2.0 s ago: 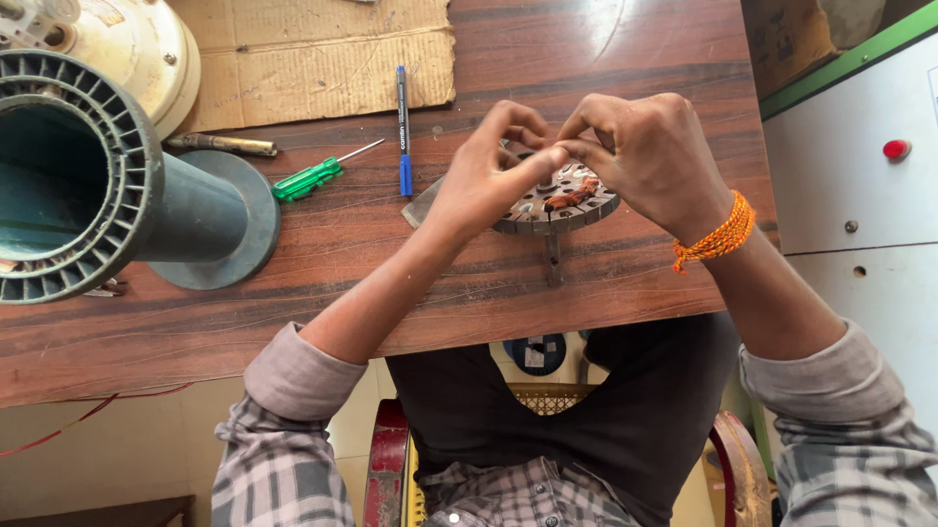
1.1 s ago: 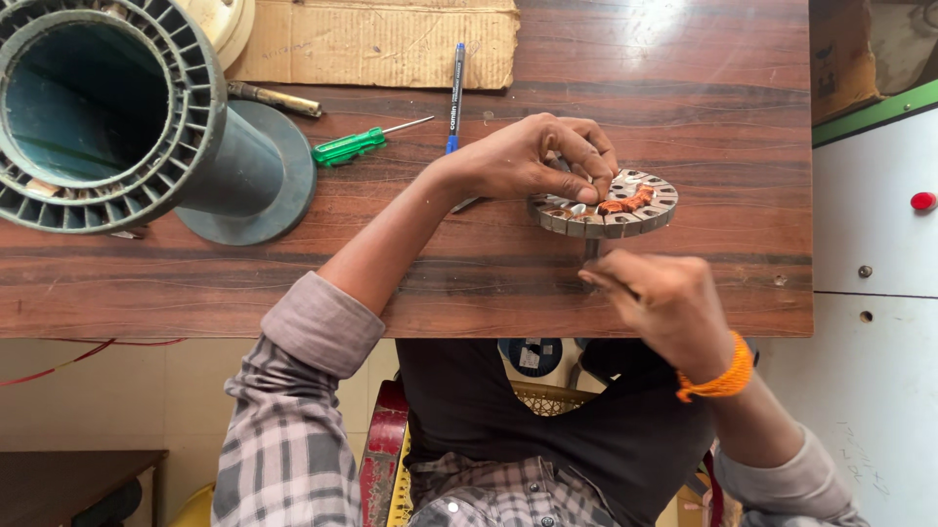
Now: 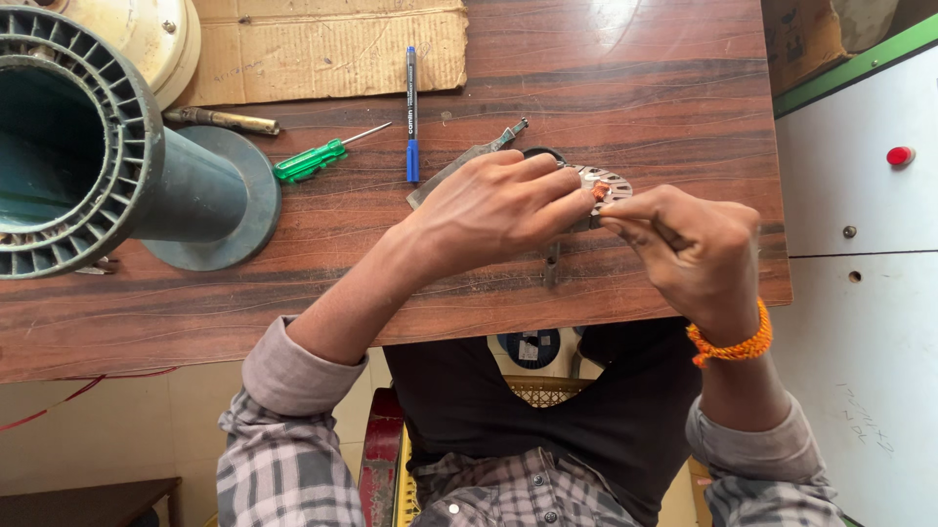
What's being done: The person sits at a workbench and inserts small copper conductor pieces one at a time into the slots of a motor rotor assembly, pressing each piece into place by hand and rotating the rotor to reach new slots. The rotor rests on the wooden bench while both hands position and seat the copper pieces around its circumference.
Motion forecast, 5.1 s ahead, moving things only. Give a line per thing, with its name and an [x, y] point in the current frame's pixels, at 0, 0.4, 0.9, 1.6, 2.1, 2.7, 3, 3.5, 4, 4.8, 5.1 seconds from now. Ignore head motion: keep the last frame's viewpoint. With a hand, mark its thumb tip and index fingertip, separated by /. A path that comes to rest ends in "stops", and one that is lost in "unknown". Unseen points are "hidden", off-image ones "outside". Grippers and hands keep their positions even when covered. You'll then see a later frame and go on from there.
left hand: [567, 219]/[583, 188] [573, 194]/[554, 123] [569, 194]/[583, 180] [559, 195]/[571, 184] [558, 241]/[588, 189] [556, 229]/[587, 183] [567, 225]/[581, 192] [561, 214]/[580, 201] [564, 218]/[582, 202] [560, 218]/[576, 208] [557, 227]/[573, 213]
right hand: [607, 213]/[612, 202] [578, 157]/[582, 150] [588, 146]/[593, 140] [539, 276]/[542, 269] [633, 255]/[632, 249] [599, 200]/[597, 185] [593, 183]/[592, 176] [598, 183]/[599, 176] [606, 222]/[607, 209] [616, 188]/[615, 181] [598, 130]/[597, 126]

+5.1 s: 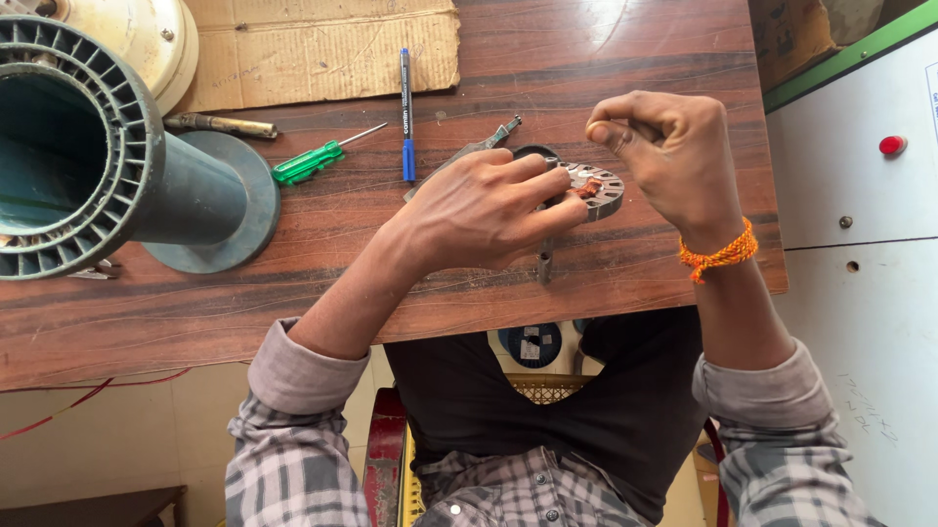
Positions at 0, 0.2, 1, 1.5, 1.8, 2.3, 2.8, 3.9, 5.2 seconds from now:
left hand: [553, 222]/[568, 207] [559, 226]/[564, 207] [563, 184]/[566, 175] [548, 194]/[562, 183] [556, 195]/[560, 186] [559, 190]/[562, 186] [567, 237]/[596, 189] [560, 212]/[553, 180] [562, 190]/[573, 180]
right hand: [590, 125]/[589, 121] [571, 133]/[567, 130] [543, 120]/[557, 113] [554, 224]/[563, 209] [580, 233]/[588, 222] [563, 258]/[569, 256] [616, 253]/[612, 251] [596, 198]/[596, 186] [570, 218]/[571, 207]

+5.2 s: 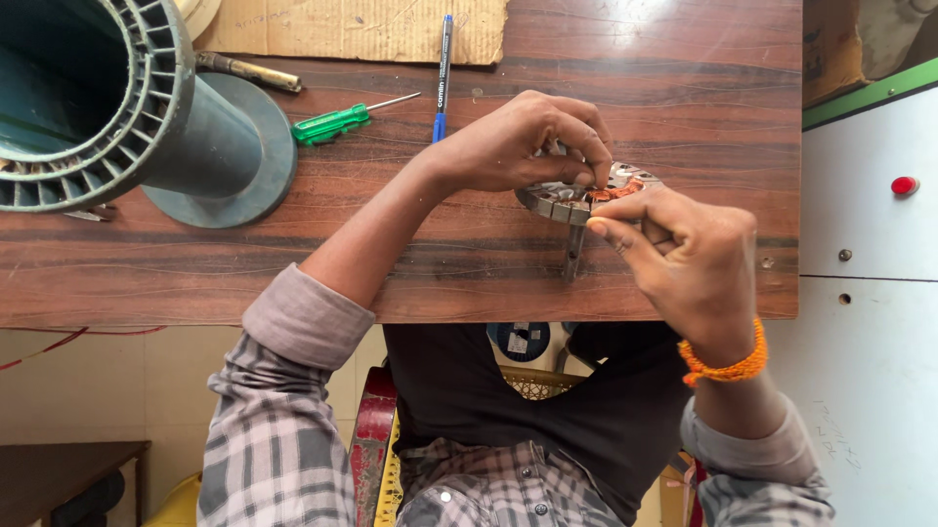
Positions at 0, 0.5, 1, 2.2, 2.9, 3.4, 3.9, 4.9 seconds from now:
left hand: [594, 187]/[606, 179] [585, 224]/[610, 181] [597, 230]/[627, 183] [618, 181]/[590, 140] [605, 189]/[608, 181] [586, 192]/[602, 182] [593, 193]/[601, 185] [582, 207]/[584, 178]
right hand: [601, 218]/[604, 207] [583, 252]/[577, 240] [664, 241]/[673, 238] [621, 147]/[623, 142] [612, 171]/[618, 161] [599, 226]/[603, 224] [569, 262]/[572, 255] [628, 214]/[640, 206]

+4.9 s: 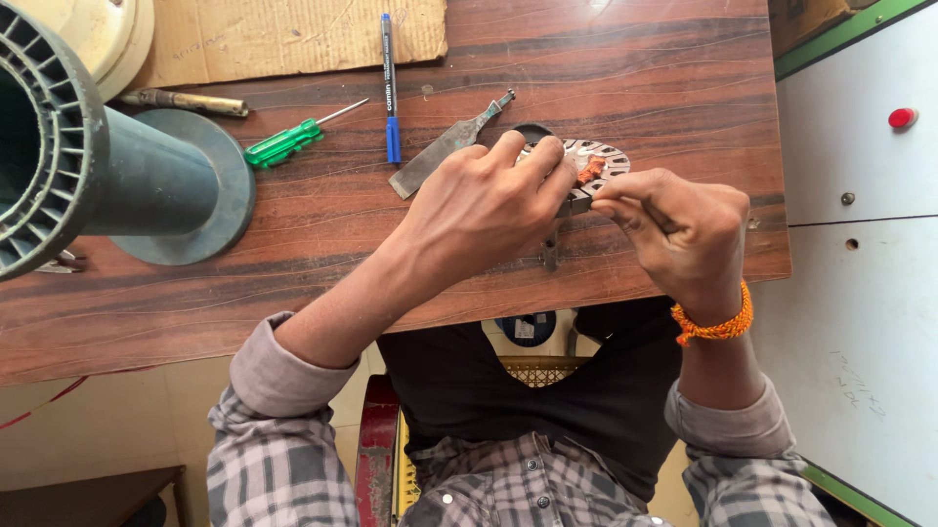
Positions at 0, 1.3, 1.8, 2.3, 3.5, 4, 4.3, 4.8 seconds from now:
left hand: [550, 193]/[547, 163] [576, 146]/[574, 121] [563, 180]/[579, 161] [561, 182]/[579, 164] [572, 223]/[589, 158] [580, 167]/[576, 147] [557, 176]/[569, 163] [554, 181]/[571, 164]
right hand: [595, 194]/[606, 185] [553, 123]/[587, 110] [573, 201]/[584, 180] [561, 258]/[569, 250] [615, 176]/[628, 178] [567, 138]/[598, 126] [565, 189]/[577, 169] [585, 211]/[592, 193]

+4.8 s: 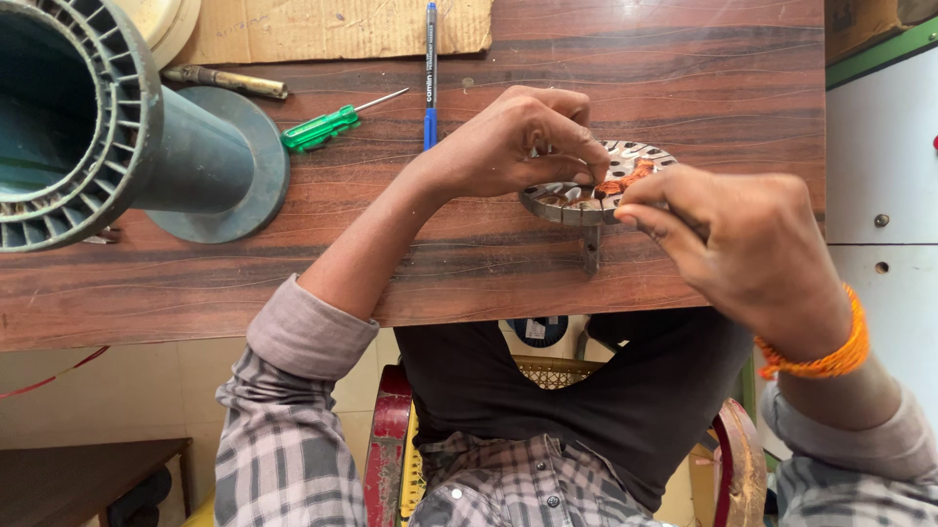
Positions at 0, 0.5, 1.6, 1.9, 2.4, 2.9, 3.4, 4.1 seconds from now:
left hand: [589, 184]/[609, 168] [602, 181]/[613, 167] [586, 222]/[607, 169] [587, 191]/[588, 159] [607, 135]/[579, 110] [592, 184]/[601, 177] [588, 184]/[604, 172] [605, 228]/[631, 164]
right hand: [625, 217]/[634, 199] [592, 262]/[590, 249] [624, 201]/[628, 192] [619, 172]/[622, 164] [603, 125]/[619, 116] [631, 160]/[641, 147] [591, 247]/[598, 239] [653, 237]/[651, 225]

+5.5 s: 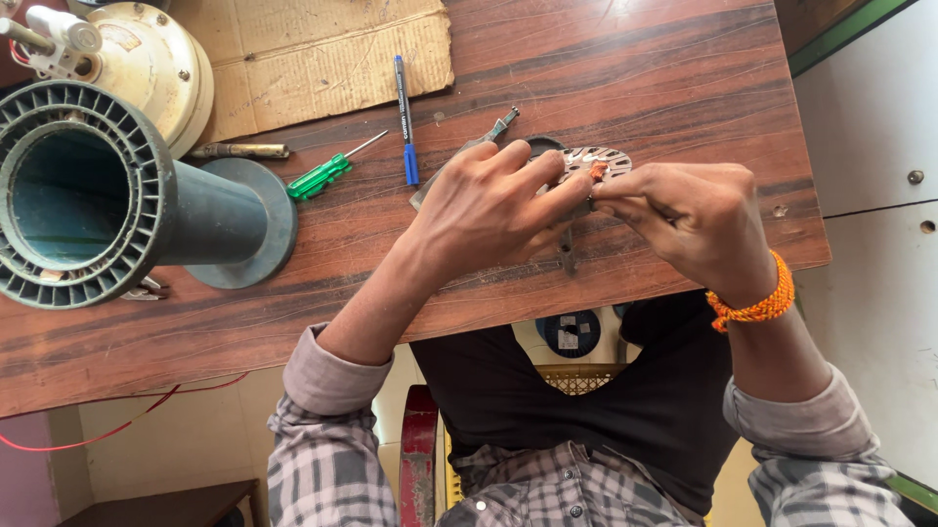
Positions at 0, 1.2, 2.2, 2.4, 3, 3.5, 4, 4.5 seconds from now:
left hand: [575, 225]/[578, 173] [576, 179]/[579, 165] [573, 246]/[605, 170] [567, 222]/[580, 166] [571, 223]/[568, 166] [583, 170]/[559, 123] [562, 190]/[574, 176] [574, 213]/[578, 177]
right hand: [604, 200]/[603, 182] [554, 131]/[576, 130] [619, 242]/[624, 241] [637, 223]/[636, 213] [617, 180]/[621, 172] [567, 134]/[578, 122] [574, 212]/[579, 197] [586, 252]/[578, 244]

